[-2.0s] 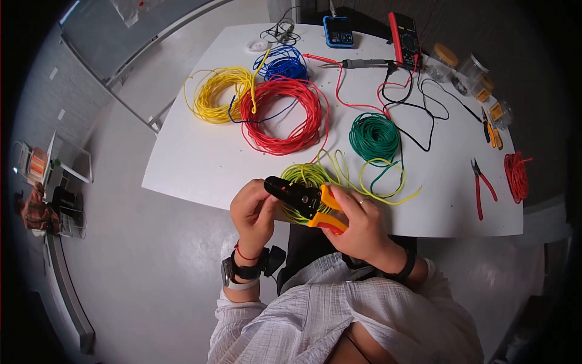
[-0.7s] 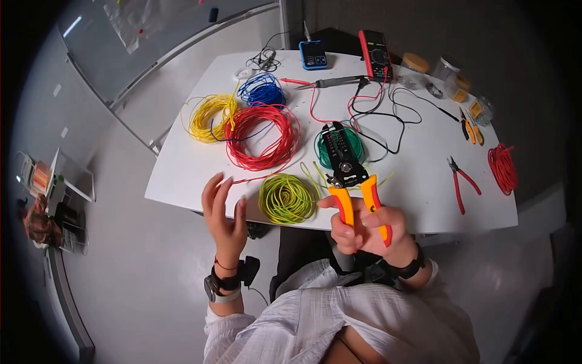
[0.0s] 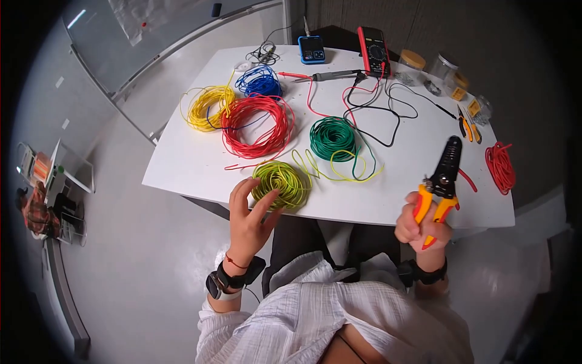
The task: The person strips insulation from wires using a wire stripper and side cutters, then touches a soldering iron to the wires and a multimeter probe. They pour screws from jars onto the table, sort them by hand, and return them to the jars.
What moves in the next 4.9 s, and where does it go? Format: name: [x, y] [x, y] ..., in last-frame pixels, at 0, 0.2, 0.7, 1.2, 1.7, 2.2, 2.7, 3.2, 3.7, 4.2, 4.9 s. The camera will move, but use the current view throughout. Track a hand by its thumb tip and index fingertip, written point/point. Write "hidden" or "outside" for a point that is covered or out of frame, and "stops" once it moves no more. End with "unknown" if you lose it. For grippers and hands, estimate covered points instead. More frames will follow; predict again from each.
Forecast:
wire stripper with orange and red handles: [439, 189] [448, 190] [469, 180] [464, 152] [374, 107] [310, 92] [298, 110] [296, 111] [294, 112] [293, 113] [296, 117]
left hand: [276, 210]/[275, 191] [264, 204]/[265, 187] [171, 139]/[172, 131] [210, 118]/[206, 109] [244, 130]/[245, 124] [268, 100]/[274, 100] [257, 99]/[262, 98] [259, 101]/[263, 100] stops
right hand: [431, 230]/[405, 193] [440, 228]/[417, 191] [464, 205]/[448, 175] [454, 182]/[442, 146] [367, 129]/[360, 90] [307, 117]/[309, 87] [302, 133]/[303, 97] [301, 132]/[304, 96] [300, 133]/[302, 97] [299, 135]/[302, 99] [302, 137]/[303, 103]

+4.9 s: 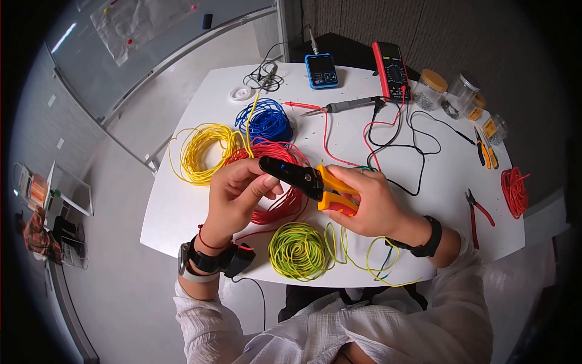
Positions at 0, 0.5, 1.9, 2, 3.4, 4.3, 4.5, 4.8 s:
left hand: [272, 179]/[278, 174] [270, 173]/[274, 174] [266, 164]/[274, 178] [264, 164]/[272, 180] [268, 175]/[278, 184] [270, 187]/[278, 192] [271, 187]/[277, 194] unknown
right hand: [327, 211]/[328, 167] [330, 219]/[310, 200] [347, 222]/[307, 210] [351, 222]/[307, 211] [328, 223]/[319, 176] [338, 211]/[331, 161] [340, 208]/[333, 160] [341, 205]/[333, 158]

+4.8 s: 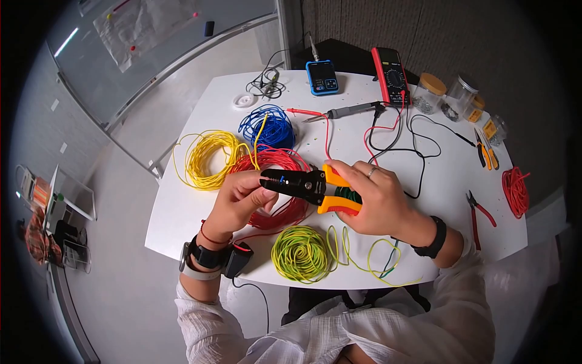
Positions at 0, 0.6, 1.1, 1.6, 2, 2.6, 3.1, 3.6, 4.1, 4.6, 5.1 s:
wire stripper with orange and red handles: [322, 188] [317, 191] [317, 191] [323, 186] [325, 176] [436, 85] [414, 87] [406, 98] [546, 284] [517, 277] [523, 250]
right hand: [342, 208]/[334, 162] [343, 225]/[311, 207] [341, 228]/[311, 203] [347, 213]/[325, 184] [343, 194]/[335, 156] [423, 127]/[412, 91] [433, 128]/[388, 107] [430, 141]/[382, 120] [535, 295]/[539, 267] [505, 285]/[510, 279] [518, 258]/[528, 252]

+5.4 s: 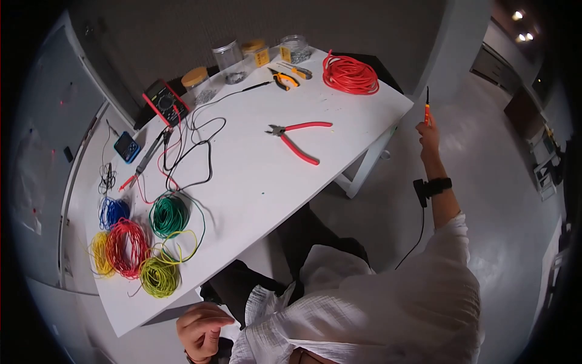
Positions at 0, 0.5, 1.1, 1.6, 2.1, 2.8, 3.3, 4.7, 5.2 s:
wire stripper with orange and red handles: [427, 109] [424, 85] [400, 95] [413, 96] [389, 132] [345, 123] [297, 98] stops
left hand: [222, 327]/[227, 321] [259, 318]/[268, 311] [253, 306]/[258, 296] [252, 295]/[257, 285] [337, 233]/[323, 198] outside unknown
right hand: [419, 123]/[428, 109] [422, 99]/[418, 90] [410, 103]/[409, 98] [412, 111]/[413, 91] [389, 155]/[390, 132] [354, 150]/[344, 112] [312, 110]/[303, 93] [293, 152]/[285, 127] [146, 164]/[148, 165]

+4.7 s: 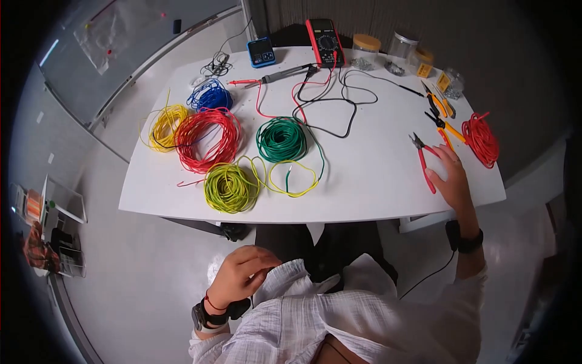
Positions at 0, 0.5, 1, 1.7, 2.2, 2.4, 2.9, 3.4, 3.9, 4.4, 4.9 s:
red multimeter probe: [243, 82] [243, 82] [238, 83] [363, 45] [389, 103] [389, 106] [390, 108] [392, 107] [389, 177] [365, 191] [360, 188]
grey soldering iron: [279, 75] [279, 75] [279, 75] [279, 75] [279, 75] [279, 75] [281, 74] [275, 60] [203, 130] [202, 150] hidden
left hand: [263, 269]/[278, 264] [252, 277]/[261, 271] [231, 274]/[235, 266] [163, 215]/[173, 202] [234, 24]/[243, 20] [260, 64]/[259, 66] [263, 81]/[267, 75] [268, 71]/[266, 68] [259, 183]/[248, 160] [252, 174]/[236, 141] unknown
right hand: [429, 172]/[437, 148] [289, 80]/[289, 82] [246, 82]/[245, 80] [358, 57]/[352, 49] [393, 99]/[376, 91] [393, 100]/[377, 95] [392, 103]/[381, 94] [393, 100]/[384, 97] [394, 172]/[386, 161] [370, 198]/[367, 183] [368, 194]/[363, 179]

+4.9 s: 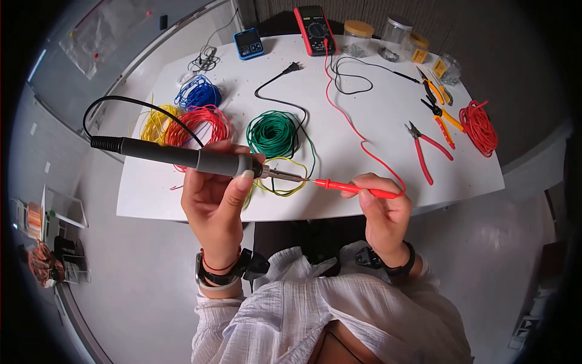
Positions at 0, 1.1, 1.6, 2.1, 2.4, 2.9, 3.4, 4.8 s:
red multimeter probe: [353, 189] [327, 173] [323, 172] [336, 165] [347, 154] [330, 110] [234, 151] [201, 155]
grey soldering iron: hidden [169, 153] [173, 148] [167, 150] [155, 110] [177, 105] [127, 134] [134, 129]
right hand: [362, 195]/[356, 180] [351, 176]/[328, 166] [348, 175]/[325, 164] [356, 170]/[339, 158] [359, 154]/[351, 150] [334, 92]/[326, 96] [244, 139]/[232, 143] [203, 144]/[198, 153]

